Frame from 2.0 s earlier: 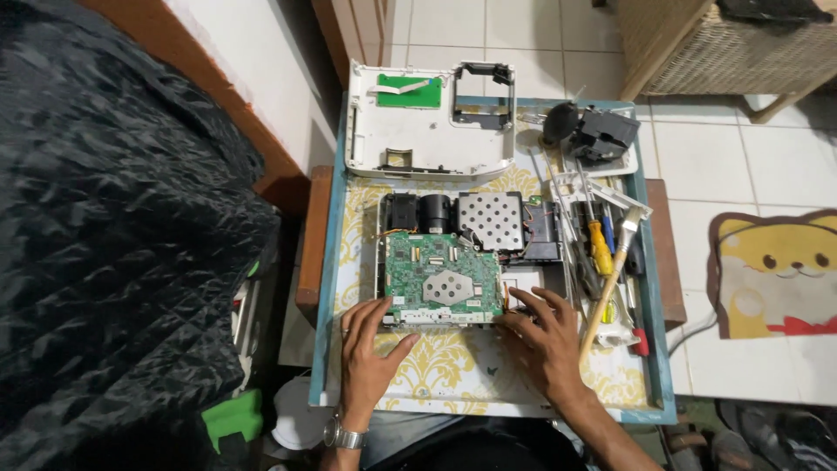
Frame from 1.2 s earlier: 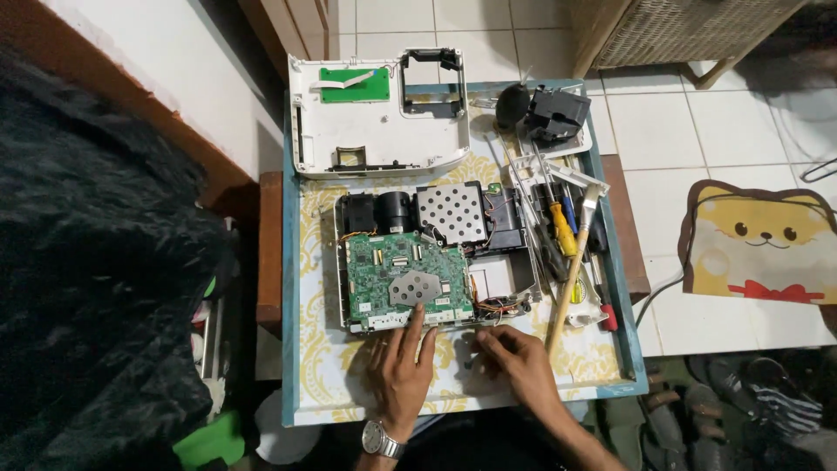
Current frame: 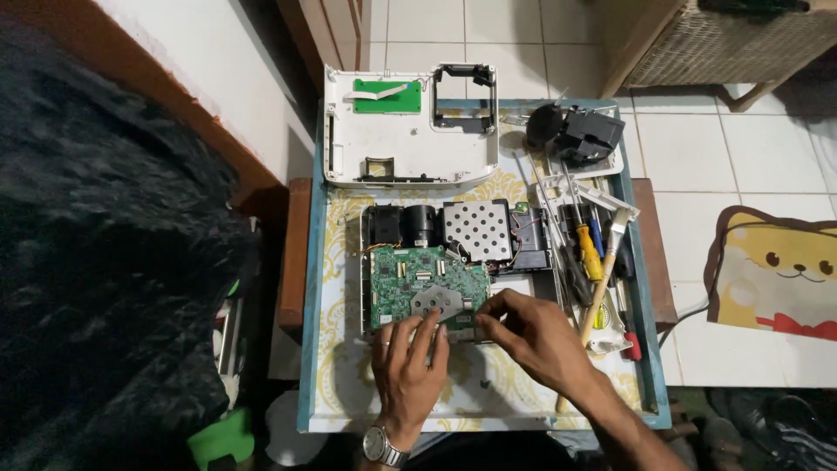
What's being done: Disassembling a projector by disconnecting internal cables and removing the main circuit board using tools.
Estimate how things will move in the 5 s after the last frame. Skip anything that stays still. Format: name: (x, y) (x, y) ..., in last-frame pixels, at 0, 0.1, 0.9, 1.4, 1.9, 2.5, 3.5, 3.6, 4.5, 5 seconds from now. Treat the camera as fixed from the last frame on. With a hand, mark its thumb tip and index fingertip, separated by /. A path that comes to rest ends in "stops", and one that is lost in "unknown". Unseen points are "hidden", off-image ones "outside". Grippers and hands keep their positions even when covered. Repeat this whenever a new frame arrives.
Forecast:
left hand: (441, 327)/(436, 312) (441, 321)/(434, 304) (446, 319)/(438, 294) (440, 318)/(433, 292) (425, 328)/(421, 312) (368, 284)/(363, 271) (395, 241)/(406, 233) (393, 241)/(402, 235) (413, 297)/(412, 283) (412, 304)/(413, 289)
right hand: (485, 325)/(482, 322) (479, 323)/(478, 320) (561, 279)/(578, 262) (560, 276)/(571, 264) (561, 277)/(566, 274) (559, 279)/(573, 277) (549, 266)/(565, 266) (552, 266)/(567, 264) (574, 258)/(583, 261) (564, 253)/(562, 241)

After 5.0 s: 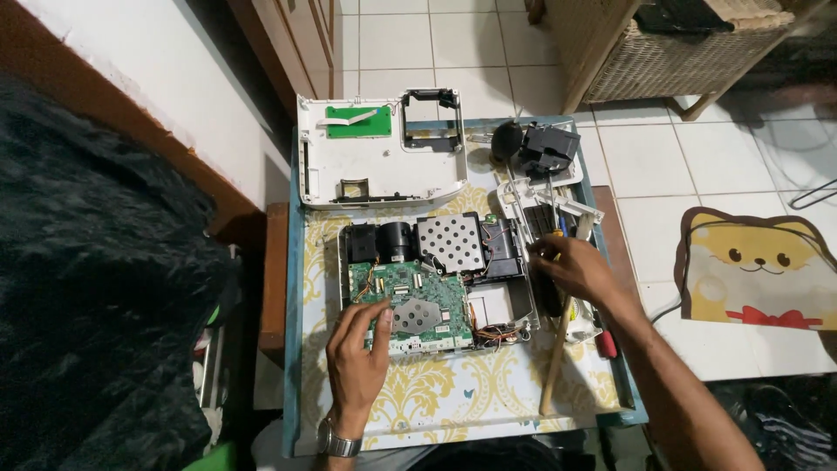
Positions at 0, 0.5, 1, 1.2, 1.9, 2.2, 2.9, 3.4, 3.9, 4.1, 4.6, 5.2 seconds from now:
black metal tweezers: hidden (537, 251) (503, 312) (462, 347) (432, 331) stops
left hand: (387, 318)/(388, 303) (385, 320)/(387, 308) (444, 340)/(444, 320) (460, 345)/(466, 346) (426, 327)/(432, 337) (429, 329)/(435, 333) (432, 328)/(434, 325) (432, 328)/(434, 328) (435, 335)/(433, 325) (438, 336)/(434, 325) (436, 336)/(431, 325) (435, 324)/(434, 322)
right hand: (533, 261)/(531, 250) (536, 261)/(531, 259) (510, 285)/(501, 281) (460, 313)/(452, 306) (437, 338)/(437, 355) (439, 331)/(437, 346) (441, 325)/(437, 339) (436, 329)/(433, 341) (438, 328)/(435, 340) (439, 327)/(438, 340) (437, 331)/(436, 341) (434, 353)/(445, 345)

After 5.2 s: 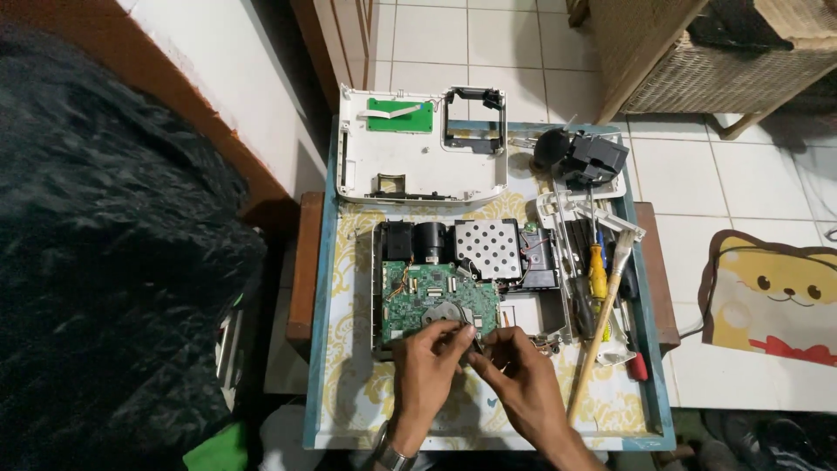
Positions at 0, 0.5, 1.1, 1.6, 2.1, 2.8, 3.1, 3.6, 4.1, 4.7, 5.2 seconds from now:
black metal tweezers: (471, 335) (461, 343) (456, 334) (455, 333) (454, 334) (454, 332) (452, 330) (453, 331) (453, 333) (465, 326) (464, 309)
left hand: (473, 330)/(469, 327) (463, 319)/(461, 314) (461, 311)/(454, 311) (460, 310)/(458, 312) (459, 313)/(454, 310) (459, 308)/(458, 312) (457, 309)/(455, 311) (457, 310)/(457, 311) (452, 311)/(451, 310) (421, 310)/(419, 293) (425, 312)/(419, 290)
right hand: (470, 359)/(480, 351) (461, 338)/(449, 335) (457, 329)/(449, 328) (457, 329)/(452, 329) (454, 329)/(452, 330) (457, 322)/(452, 326) (456, 323)/(452, 325) (457, 325)/(452, 325) (454, 330)/(448, 330) (480, 338)/(468, 337) (481, 322)/(474, 318)

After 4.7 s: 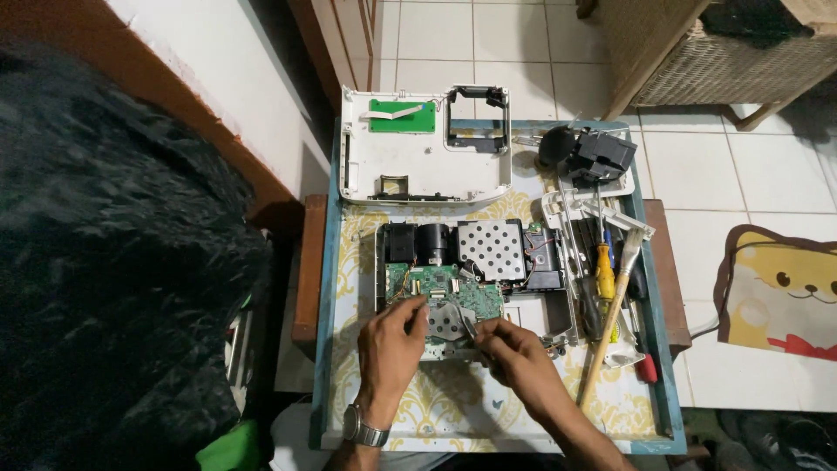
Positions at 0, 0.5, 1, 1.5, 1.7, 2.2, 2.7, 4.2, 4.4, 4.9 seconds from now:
black metal tweezers: (469, 328) (468, 311) (467, 309) (466, 305) stops
right hand: (485, 341)/(472, 340) (485, 324)/(478, 320) (483, 322)/(478, 317) (479, 315)/(474, 309) (484, 315)/(476, 310) (484, 312)/(477, 307) stops

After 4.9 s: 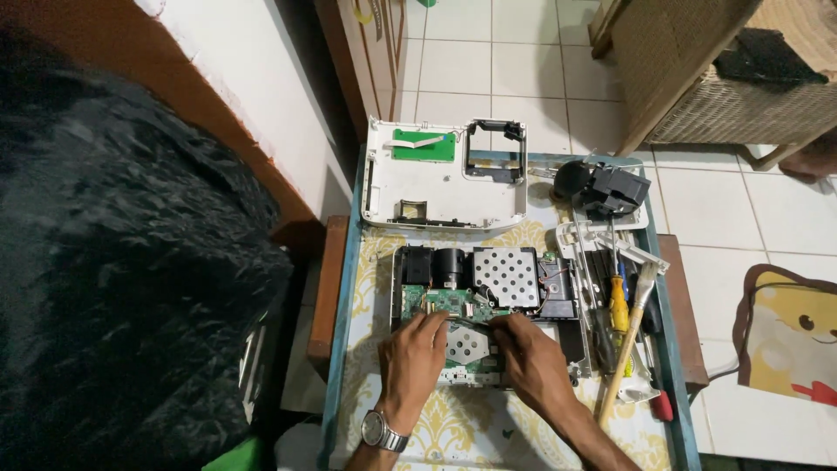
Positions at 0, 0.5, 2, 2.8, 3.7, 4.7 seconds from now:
black metal tweezers: (480, 326) (494, 317) (454, 279) (445, 277) (442, 278) (436, 278)
left hand: (445, 324)/(445, 309) (444, 325)/(446, 318) (427, 333)/(419, 313) (425, 334)/(409, 306) (424, 335)/(411, 310) (423, 336)/(415, 312)
right hand: (499, 335)/(493, 329) (509, 334)/(500, 320) (462, 277)/(458, 274) (443, 269)/(448, 275) (443, 269)/(441, 273) (434, 271)/(437, 272)

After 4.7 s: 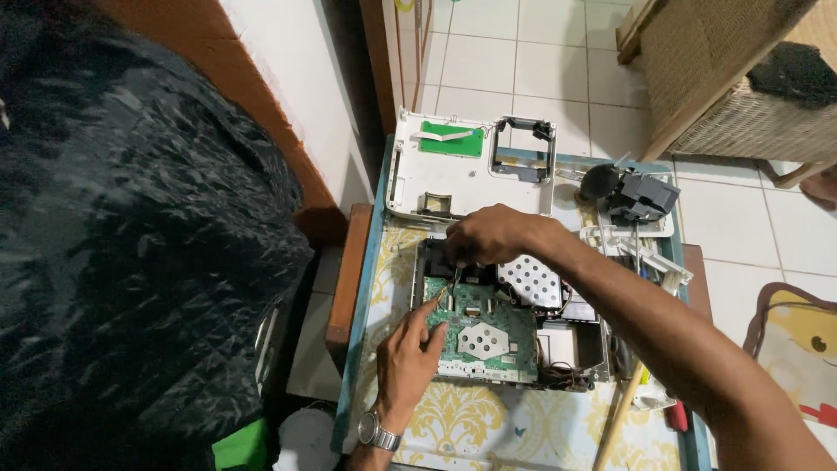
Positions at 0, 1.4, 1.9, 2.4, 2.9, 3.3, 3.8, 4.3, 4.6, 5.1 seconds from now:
black metal tweezers: (458, 271) (436, 251) (436, 248) (436, 247) (436, 250) (434, 248) (446, 236) (443, 239) (450, 235) (455, 242)
left hand: (442, 327)/(435, 304) (426, 328)/(417, 306) (425, 329)/(418, 307) (425, 330)/(418, 307) (426, 330)/(418, 305) (425, 332)/(418, 306) (426, 331)/(420, 306) (427, 330)/(421, 311) (429, 327)/(426, 315) (456, 313)/(453, 295)
right hand: (457, 264)/(459, 265) (430, 270)/(437, 251) (430, 262)/(448, 262) (432, 262)/(451, 264) (432, 265)/(448, 263) (431, 264)/(443, 265) (446, 250)/(444, 261) (439, 254)/(446, 268) (449, 249)/(455, 273) (459, 286)/(461, 275)

